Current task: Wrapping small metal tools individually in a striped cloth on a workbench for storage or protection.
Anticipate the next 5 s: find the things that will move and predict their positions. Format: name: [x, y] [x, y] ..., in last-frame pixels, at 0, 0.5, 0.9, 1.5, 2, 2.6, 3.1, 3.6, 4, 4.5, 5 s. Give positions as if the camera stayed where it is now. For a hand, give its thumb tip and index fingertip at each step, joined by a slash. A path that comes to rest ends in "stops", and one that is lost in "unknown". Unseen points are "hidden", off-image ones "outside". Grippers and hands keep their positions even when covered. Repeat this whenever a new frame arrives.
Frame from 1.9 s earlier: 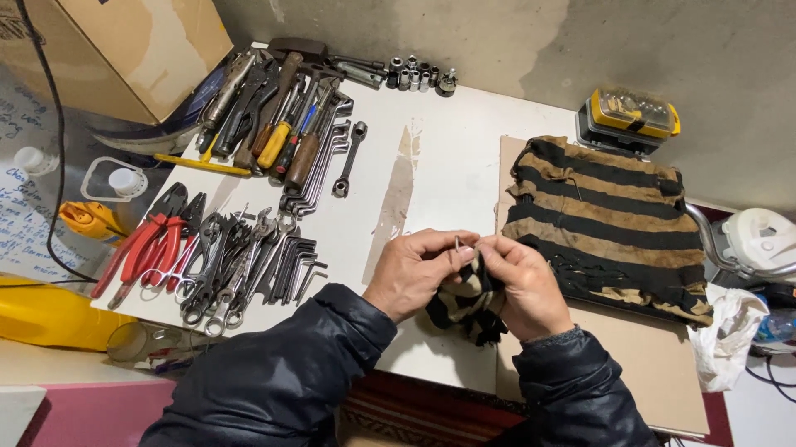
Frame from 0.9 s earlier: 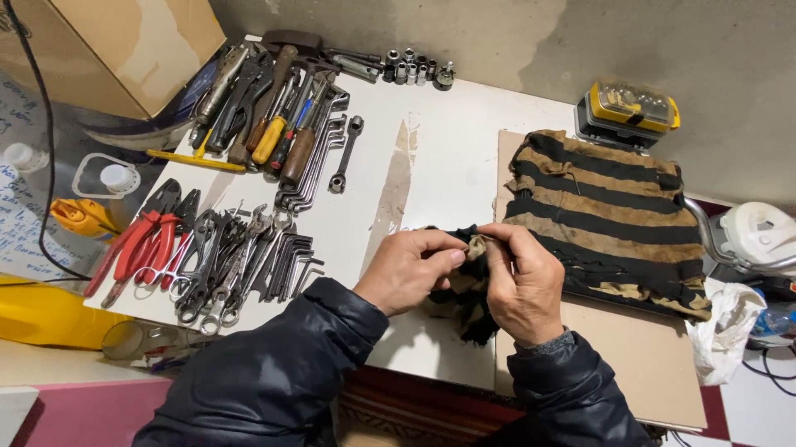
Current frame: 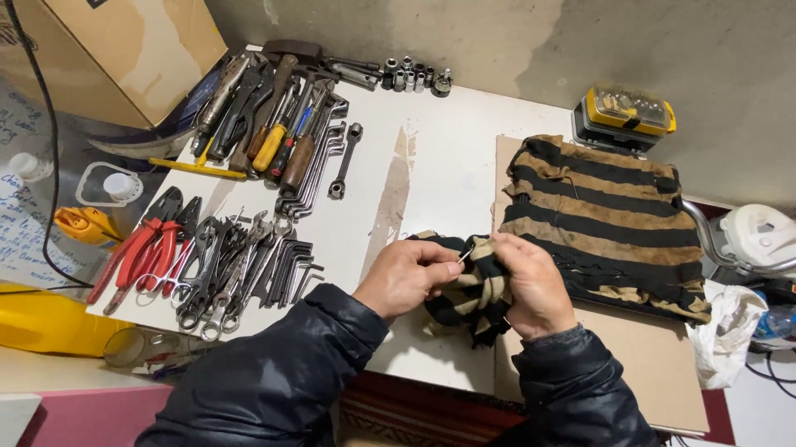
left hand: [460, 267]/[461, 261] [457, 262]/[458, 259] [452, 260]/[452, 258] [449, 253]/[451, 247] [459, 260]/[459, 254] [450, 253]/[454, 251] [460, 257]/[463, 253] [458, 261]/[462, 253] stops
right hand: [489, 246]/[480, 240] [486, 247]/[479, 241] [469, 243]/[459, 226] [522, 223]/[517, 216] [482, 240]/[468, 250] [478, 240]/[467, 248] [488, 229]/[474, 230] [482, 236]/[465, 240] [474, 250]/[471, 244] [482, 244]/[476, 231] [479, 242]/[477, 229]

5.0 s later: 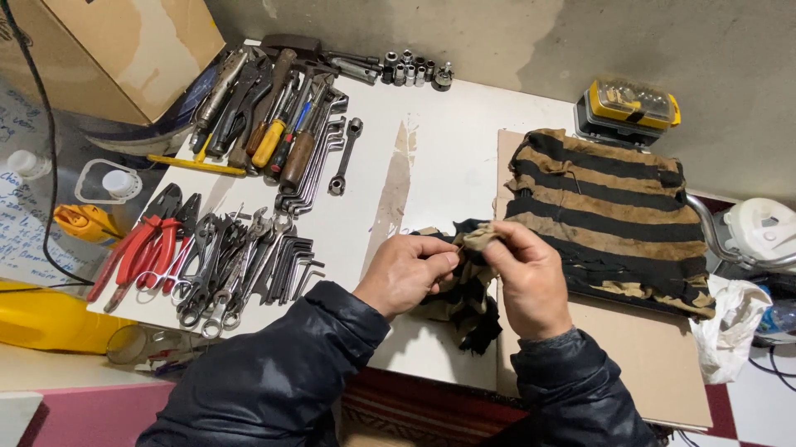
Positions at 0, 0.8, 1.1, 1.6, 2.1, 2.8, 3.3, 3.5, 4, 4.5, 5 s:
small metal hex key: [460, 250] [459, 239] [464, 246] [469, 251] [471, 255] [469, 255] [476, 234] [476, 233] [477, 231] [469, 249] [471, 252]
right hand: [480, 238]/[478, 225] [475, 237]/[467, 229] [477, 242]/[474, 233] [489, 237]/[495, 212] [491, 238]/[485, 231] [484, 239]/[481, 234] [476, 244]/[472, 238] [476, 245]/[473, 238] [475, 244]/[476, 240] [487, 235]/[491, 220] [499, 231]/[500, 224]

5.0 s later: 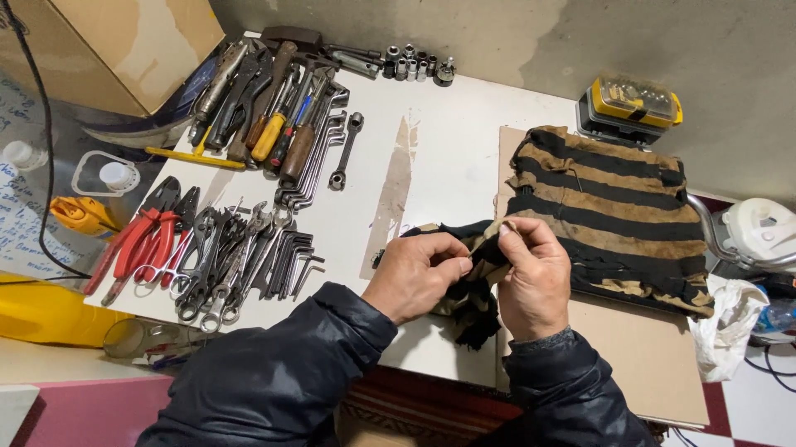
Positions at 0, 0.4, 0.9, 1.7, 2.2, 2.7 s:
small metal hex key: [473, 248] [471, 242] [468, 249] [466, 232] [471, 248] [472, 235]
right hand: [501, 227]/[503, 220] [500, 232]/[508, 223] [486, 233]/[494, 222] [493, 236]/[502, 223] [497, 237]/[502, 222] [509, 230]/[514, 216]

